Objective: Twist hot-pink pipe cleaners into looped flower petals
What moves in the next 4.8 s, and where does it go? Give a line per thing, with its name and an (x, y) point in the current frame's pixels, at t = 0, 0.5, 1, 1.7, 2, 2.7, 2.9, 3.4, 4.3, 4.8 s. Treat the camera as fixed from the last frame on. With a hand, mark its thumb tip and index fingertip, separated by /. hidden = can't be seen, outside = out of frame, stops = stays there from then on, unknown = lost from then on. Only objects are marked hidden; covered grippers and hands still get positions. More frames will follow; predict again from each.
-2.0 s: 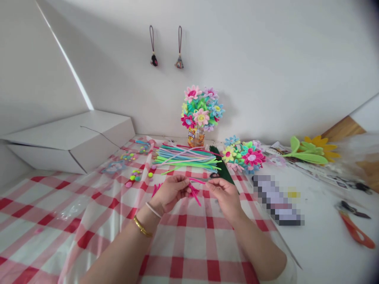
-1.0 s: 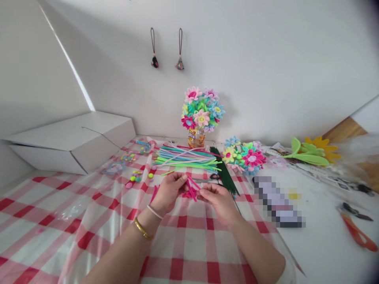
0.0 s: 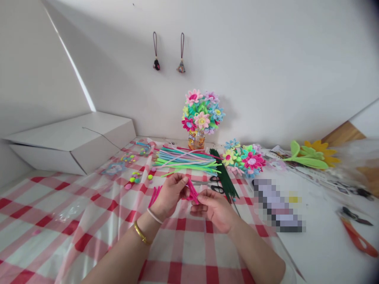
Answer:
hot-pink pipe cleaner petal: (192, 191) (191, 192) (191, 192) (191, 193) (192, 192) (192, 192) (190, 192) (190, 192) (200, 195) (202, 196)
left hand: (191, 177)/(188, 182) (191, 180)/(189, 184) (188, 179)/(188, 184) (189, 180)/(187, 183) (190, 180)/(188, 183) (189, 180)/(187, 183) (187, 178)/(186, 182) (189, 178)/(186, 181) (202, 196)/(203, 198) (205, 196)/(205, 199)
right hand: (200, 195)/(202, 198) (201, 195)/(203, 197) (202, 194)/(202, 196) (199, 198)/(195, 204) (198, 200)/(197, 202) (199, 200)/(199, 204) (199, 197)/(195, 202) (196, 200)/(192, 201) (209, 187)/(204, 186) (209, 188)/(205, 187)

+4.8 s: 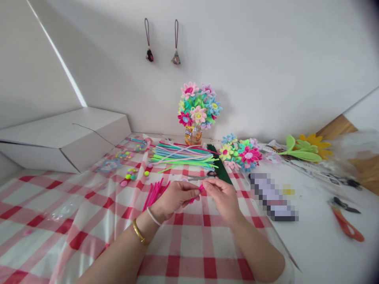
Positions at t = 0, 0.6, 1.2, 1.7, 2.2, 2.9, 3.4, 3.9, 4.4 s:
hot-pink pipe cleaner petal: (199, 191) (195, 192) (195, 192) (189, 196) (190, 197) (189, 197) (196, 192) (199, 187) (200, 187)
left hand: (201, 191)/(202, 193) (197, 192)/(198, 195) (197, 191)/(198, 193) (195, 193)/(195, 199) (196, 194)/(196, 200) (195, 198)/(196, 201) (197, 194)/(199, 200) (197, 187)/(197, 191) (199, 188)/(205, 189)
right hand: (205, 183)/(202, 181) (205, 183)/(205, 177) (203, 186)/(204, 179) (201, 190)/(200, 176) (202, 193)/(197, 181) (201, 195)/(193, 188) (202, 192)/(198, 186) (205, 187)/(201, 187) (203, 185)/(212, 182)

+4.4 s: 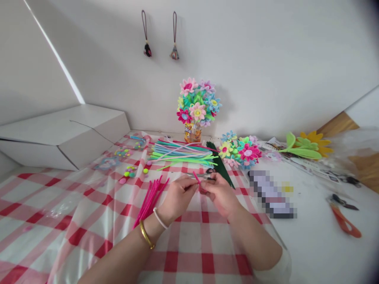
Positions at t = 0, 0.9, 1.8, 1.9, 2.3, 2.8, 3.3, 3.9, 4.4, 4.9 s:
hot-pink pipe cleaner petal: (199, 184) (197, 183) (202, 197) (201, 193) (196, 184) (196, 182) (195, 192) (195, 189) (192, 189) (196, 192)
left hand: (198, 185)/(203, 186) (198, 183)/(198, 183) (204, 197)/(203, 205) (202, 192)/(202, 199) (195, 180)/(197, 185) (197, 179)/(199, 182) (198, 189)/(197, 194) (197, 187)/(197, 191) (194, 191)/(193, 195) (196, 194)/(198, 194)
right hand: (201, 183)/(210, 179) (201, 182)/(210, 179) (207, 181)/(207, 179) (208, 179)/(208, 177) (202, 184)/(204, 179) (200, 183)/(199, 183) (200, 191)/(195, 193) (201, 189)/(194, 189) (196, 193)/(193, 197) (200, 198)/(201, 207)

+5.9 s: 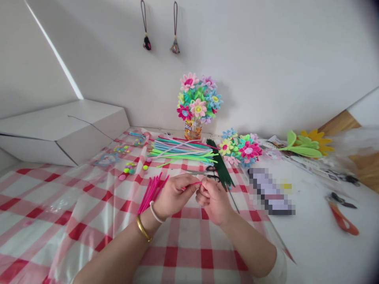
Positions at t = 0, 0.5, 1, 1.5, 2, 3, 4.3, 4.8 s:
left hand: (201, 187)/(204, 187) (198, 182)/(197, 183) (200, 185)/(200, 186) (198, 181)/(199, 183) (197, 179)/(198, 182) (194, 177)/(194, 178) (192, 190)/(193, 196) (196, 185)/(195, 187)
right hand: (202, 181)/(207, 191) (202, 185)/(197, 183) (202, 180)/(205, 190) (202, 178)/(201, 184) (200, 180)/(197, 184) (197, 184)/(196, 185) (199, 186)/(196, 174) (198, 189)/(193, 181)

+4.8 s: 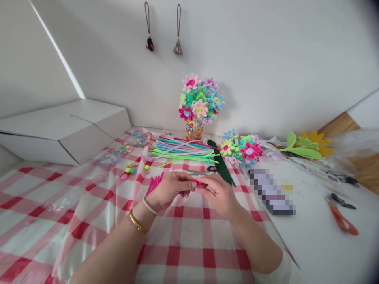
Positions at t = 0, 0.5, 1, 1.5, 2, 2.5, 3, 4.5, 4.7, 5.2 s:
left hand: (198, 184)/(197, 186) (196, 189)/(196, 193) (196, 189)/(193, 192) (193, 197)/(193, 202) (195, 182)/(196, 188) (200, 188)/(202, 192) (199, 182)/(201, 185) (196, 176)/(194, 181) stops
right hand: (200, 188)/(195, 180) (199, 188)/(192, 186) (197, 191)/(190, 188) (197, 199)/(196, 206) (198, 185)/(197, 189) (203, 186)/(206, 196) (204, 181)/(203, 188) (201, 181)/(198, 182) stops

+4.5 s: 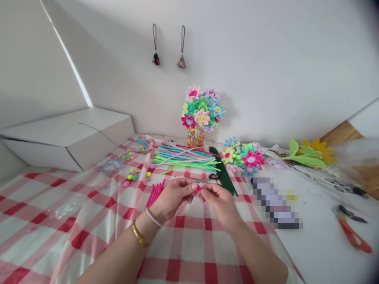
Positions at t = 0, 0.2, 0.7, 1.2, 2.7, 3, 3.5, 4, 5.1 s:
right hand: (203, 190)/(200, 191) (204, 191)/(202, 193) (204, 192)/(201, 193) (205, 190)/(203, 195) (203, 191)/(201, 196) (203, 192)/(198, 191) (203, 193)/(198, 198) (202, 193)/(200, 197) (205, 190)/(199, 186)

